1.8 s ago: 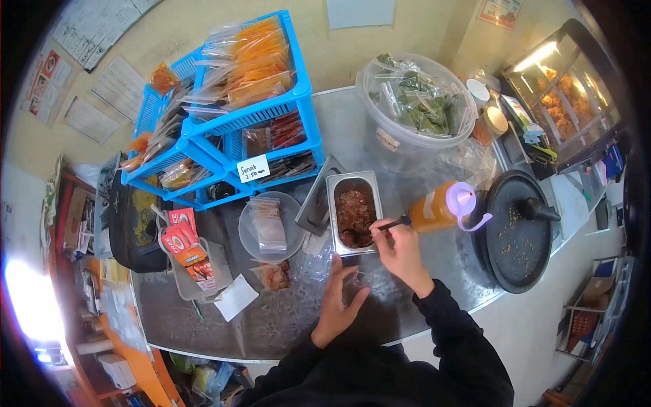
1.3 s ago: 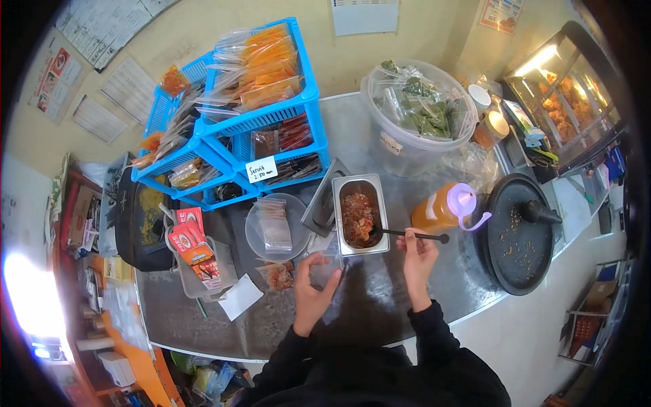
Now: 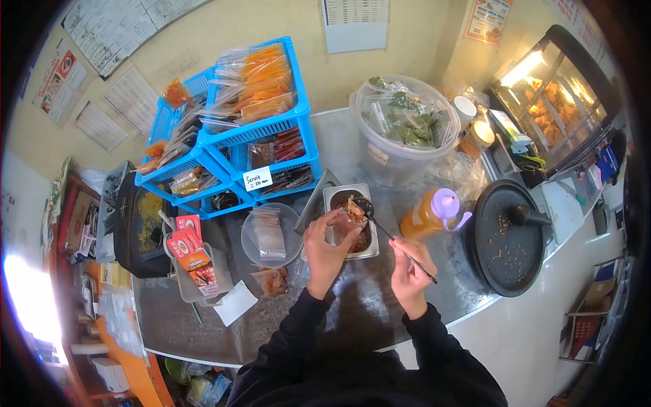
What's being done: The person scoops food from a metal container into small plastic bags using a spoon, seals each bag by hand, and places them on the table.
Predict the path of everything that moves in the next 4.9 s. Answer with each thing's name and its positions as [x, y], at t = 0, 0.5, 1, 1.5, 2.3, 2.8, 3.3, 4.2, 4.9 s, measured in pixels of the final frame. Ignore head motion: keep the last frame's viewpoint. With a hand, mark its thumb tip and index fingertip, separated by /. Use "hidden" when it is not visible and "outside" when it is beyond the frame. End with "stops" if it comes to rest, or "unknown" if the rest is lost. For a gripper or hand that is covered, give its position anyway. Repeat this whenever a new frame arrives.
long black spoon: [394, 240] [396, 237] [393, 237] [391, 236] [408, 226] [399, 223] [377, 246] [366, 222] [369, 213]
small clear zip bag: [344, 226] [343, 222] [341, 222] [338, 222] [342, 224] [332, 232] [330, 232] [309, 243] [296, 250]
left hand: [357, 230]/[339, 212] [357, 226]/[340, 205] [358, 224]/[339, 205] [354, 224]/[335, 205] [353, 231]/[336, 209] [340, 240]/[332, 211] [344, 230]/[326, 213] [309, 240]/[292, 228] [299, 246]/[283, 234]
right hand: [398, 246]/[398, 241] [400, 241]/[399, 238] [396, 239]/[395, 237] [393, 239]/[393, 238] [414, 232]/[414, 228] [405, 225]/[403, 223] [380, 250]/[376, 249] [362, 223]/[360, 219] [370, 212]/[371, 210]

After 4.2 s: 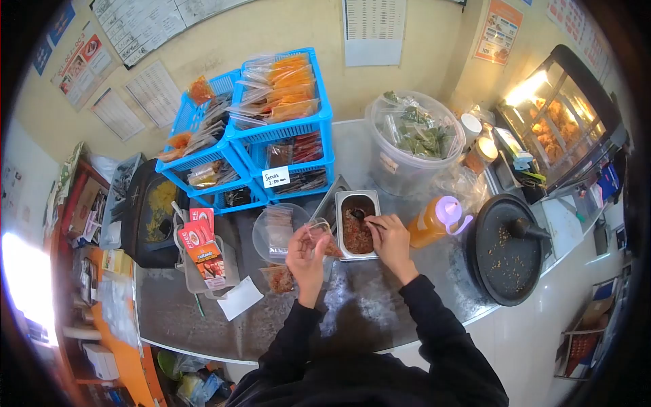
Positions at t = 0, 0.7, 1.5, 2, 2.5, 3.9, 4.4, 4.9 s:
long black spoon: [374, 224] [378, 218] [397, 222] [383, 236] [391, 233] [356, 243] stops
small clear zip bag: [321, 239] [308, 245] [320, 233] [332, 225] [333, 228] [283, 277] [268, 292] [267, 305]
left hand: [322, 236]/[307, 224] [312, 242]/[297, 230] [327, 233]/[312, 218] [350, 223]/[329, 208] [351, 224]/[331, 210] [281, 259]/[284, 254] [268, 271]/[271, 266] [269, 280]/[270, 273]
right hand: [371, 225]/[369, 220] [379, 216]/[380, 214] [401, 224]/[400, 220] [386, 241]/[384, 238] [395, 238]/[394, 235] [296, 278]/[301, 262] [279, 286]/[280, 267] [276, 278]/[275, 271]

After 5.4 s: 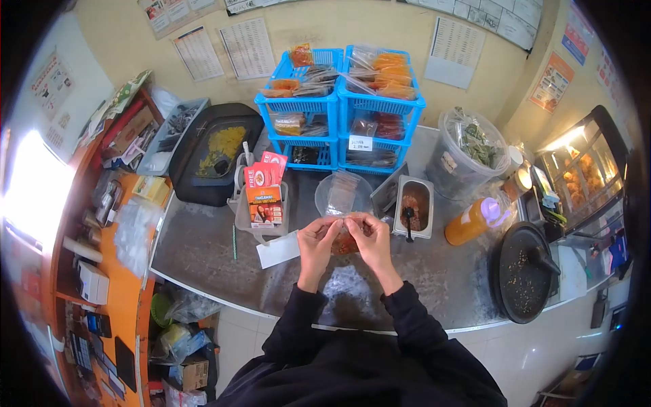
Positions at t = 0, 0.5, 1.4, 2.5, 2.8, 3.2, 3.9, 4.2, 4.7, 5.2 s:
long black spoon: [409, 222] [409, 222] [409, 222] [409, 222] [409, 222] [409, 222] [409, 222] [409, 222] [424, 204] [427, 217]
small clear zip bag: [344, 236] [331, 262] [332, 243] stops
small clear zip bag: hidden hidden [343, 186] [380, 215] [382, 224] [383, 220] [404, 256] [405, 248] [382, 235] [398, 240]
left hand: [339, 222]/[340, 218] [322, 254]/[326, 253] [322, 262]/[315, 246] [361, 232]/[365, 231] [375, 239]/[376, 241] [380, 236]/[377, 238] [401, 268]/[416, 237] [398, 254]/[405, 233] [390, 239]/[380, 226] [404, 247]/[395, 229]
right hand: [347, 222]/[345, 217] [339, 256]/[336, 254] [349, 196]/[347, 186] [381, 241]/[384, 229] [384, 246]/[387, 239] [386, 237]/[392, 232] [412, 260]/[411, 253] [416, 255]/[425, 238] [424, 207]/[424, 201] [428, 216]/[426, 212]

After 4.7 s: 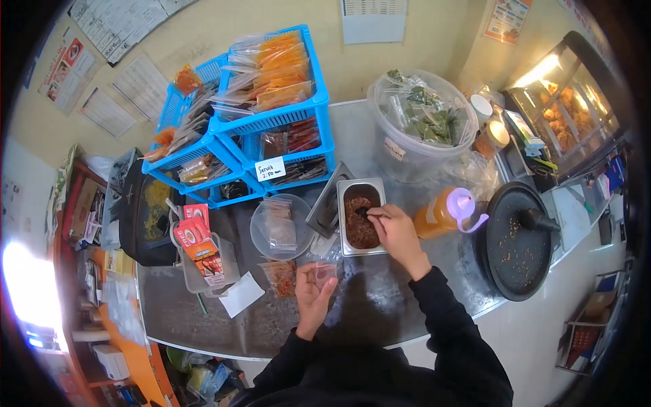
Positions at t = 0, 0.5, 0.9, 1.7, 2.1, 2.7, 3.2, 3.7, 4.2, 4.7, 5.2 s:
long black spoon: [373, 214] [379, 231] [375, 237] [384, 231] [373, 235] [402, 229] [419, 218] [421, 214] [407, 234] [417, 231] [421, 236]
small clear zip bag: [323, 276] [347, 273] [355, 278] [349, 276] [354, 278] [323, 259] [346, 228] [349, 225] [356, 218] [358, 210] [360, 210]
left hand: [334, 279]/[320, 264] [355, 279]/[341, 258] [362, 284]/[348, 260] [356, 283]/[343, 261] [364, 284]/[351, 261] [334, 264]/[320, 245] [353, 235]/[339, 214] [362, 233]/[346, 209] [367, 225]/[348, 202] [366, 217]/[349, 196] [372, 216]/[353, 196]
right hand: [372, 221]/[370, 214] [377, 235]/[374, 230] [370, 239]/[369, 236] [380, 233]/[377, 229] [367, 238]/[366, 237] [403, 222]/[396, 223] [431, 215]/[421, 215] [414, 212]/[407, 211] [400, 230]/[398, 226] [410, 230]/[408, 226] [414, 236]/[414, 233]

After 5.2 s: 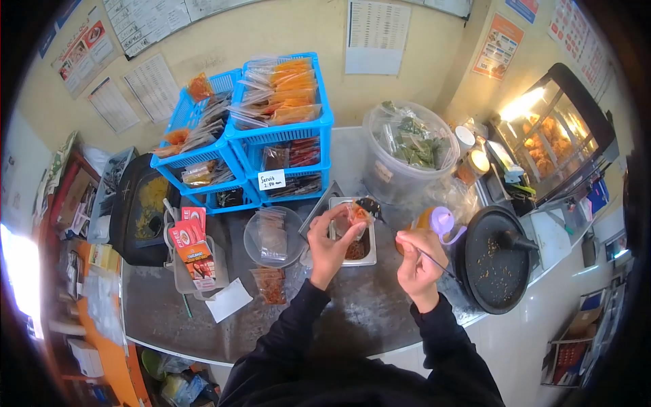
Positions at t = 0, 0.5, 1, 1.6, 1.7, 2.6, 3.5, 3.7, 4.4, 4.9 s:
long black spoon: [406, 239] [405, 241] [411, 215] [382, 258] [381, 264] [398, 269] [380, 240] [358, 257] [363, 231] [380, 226]
small clear zip bag: [352, 220] [349, 222] [345, 225] [337, 226] [334, 226] [339, 229] [315, 245] [313, 245] [303, 259] [307, 256]
left hand: [362, 226]/[347, 207] [362, 224]/[347, 204] [347, 235]/[341, 205] [353, 229]/[335, 207] [350, 229]/[332, 207] [350, 233]/[328, 211] [309, 235]/[300, 226] [309, 239]/[298, 228] [302, 253]/[291, 239] [308, 253]/[296, 238]
right hand: [401, 237]/[401, 234] [404, 237]/[402, 232] [416, 212]/[407, 209] [384, 247]/[380, 244] [384, 250]/[381, 245] [401, 244]/[401, 242] [381, 231]/[376, 227] [359, 255]/[356, 251] [357, 236]/[358, 236] [378, 226]/[374, 227]

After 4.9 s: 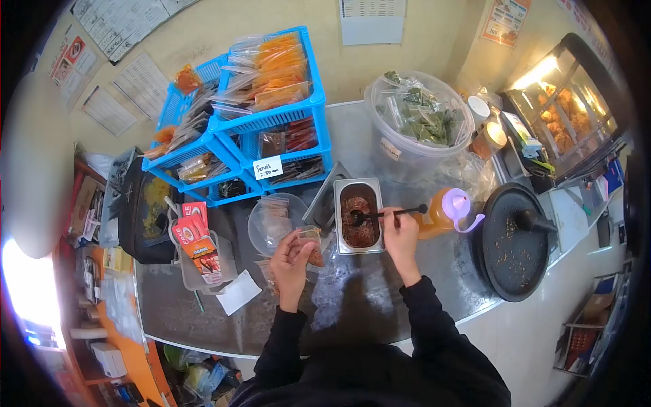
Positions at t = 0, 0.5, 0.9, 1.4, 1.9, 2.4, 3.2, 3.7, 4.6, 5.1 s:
long black spoon: [387, 214] [405, 212] [392, 236] [389, 252] [414, 225] [397, 234] [348, 259] stops
small clear zip bag: [310, 247] [322, 237] [331, 225] [331, 226] [333, 228] [333, 229] [332, 233] [290, 250] [264, 283] [260, 289]
left hand: [311, 244]/[298, 229] [329, 238]/[317, 220] [339, 227]/[324, 208] [345, 229]/[324, 209] [340, 233]/[320, 216] [341, 233]/[326, 215] [328, 226]/[312, 211] [281, 247]/[276, 241] [250, 278]/[254, 272] [250, 280]/[251, 272]
right hand: [387, 210]/[382, 212] [409, 210]/[399, 207] [392, 237]/[386, 230] [390, 254]/[383, 250] [424, 229]/[413, 218] [399, 237]/[391, 232] [352, 255]/[361, 233] [298, 273]/[301, 259] [263, 278]/[268, 266] [258, 279]/[259, 273]

